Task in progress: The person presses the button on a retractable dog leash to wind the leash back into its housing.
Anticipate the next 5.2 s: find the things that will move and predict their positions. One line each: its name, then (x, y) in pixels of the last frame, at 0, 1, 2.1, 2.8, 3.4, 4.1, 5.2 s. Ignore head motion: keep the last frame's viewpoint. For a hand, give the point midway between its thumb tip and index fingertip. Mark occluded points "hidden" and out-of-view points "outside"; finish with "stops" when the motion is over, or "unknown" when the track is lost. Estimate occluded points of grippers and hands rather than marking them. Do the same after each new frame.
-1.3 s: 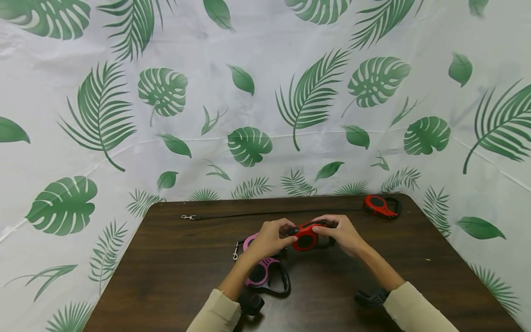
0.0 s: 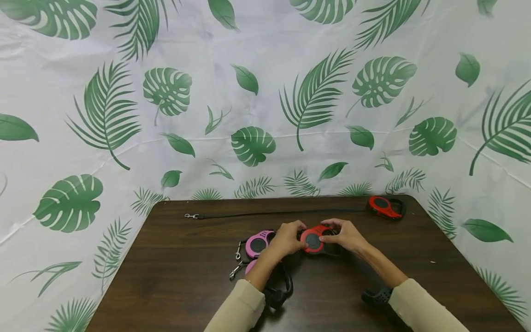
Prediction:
left hand: (309, 237) (305, 233) (248, 220) (215, 216) (206, 215) (206, 216) (205, 221)
right hand: (323, 231) (329, 231) (369, 217) (389, 216) stops

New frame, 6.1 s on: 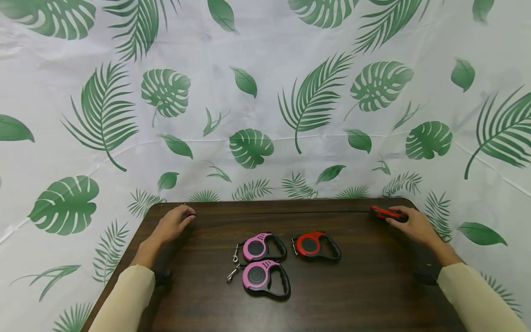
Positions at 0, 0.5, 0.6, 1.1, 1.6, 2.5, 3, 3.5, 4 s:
red retractable dog leash: (388, 214) (392, 214) (393, 214) (399, 220) (403, 222) (402, 222) (403, 221) (398, 222) (392, 222)
left hand: (197, 216) (194, 215) (194, 215) (189, 219) (185, 221) (182, 221) (183, 220) (186, 220) (188, 220)
right hand: (391, 214) (395, 211) (395, 211) (401, 212) (406, 208) (407, 211) (407, 210) (401, 212) (395, 214)

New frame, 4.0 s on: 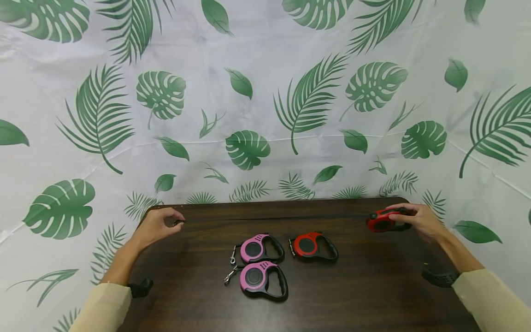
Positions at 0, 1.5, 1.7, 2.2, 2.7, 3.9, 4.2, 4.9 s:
red retractable dog leash: (388, 221) (373, 223) (371, 223) (365, 224) (359, 225) (346, 227) (342, 228) (335, 229)
left hand: (185, 222) (201, 226) (203, 226) (208, 227) (212, 227) (226, 229) (231, 229) (239, 232)
right hand: (391, 213) (374, 215) (373, 215) (367, 216) (361, 218) (348, 220) (343, 222) (338, 224)

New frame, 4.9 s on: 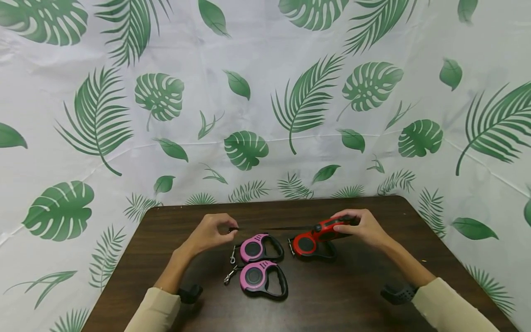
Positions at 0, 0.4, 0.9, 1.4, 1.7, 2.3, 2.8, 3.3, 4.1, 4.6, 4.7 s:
red retractable dog leash: (334, 228) (328, 229) (321, 232) (316, 234) (312, 235) (305, 236) (301, 237) stops
left hand: (239, 231) (243, 233) (248, 235) (253, 237) (257, 238) (265, 239) (269, 242) (274, 243) (278, 238) (283, 238) (284, 239)
right hand: (336, 223) (331, 224) (325, 227) (319, 228) (315, 229) (307, 232) (302, 233) (298, 234) (299, 231) stops

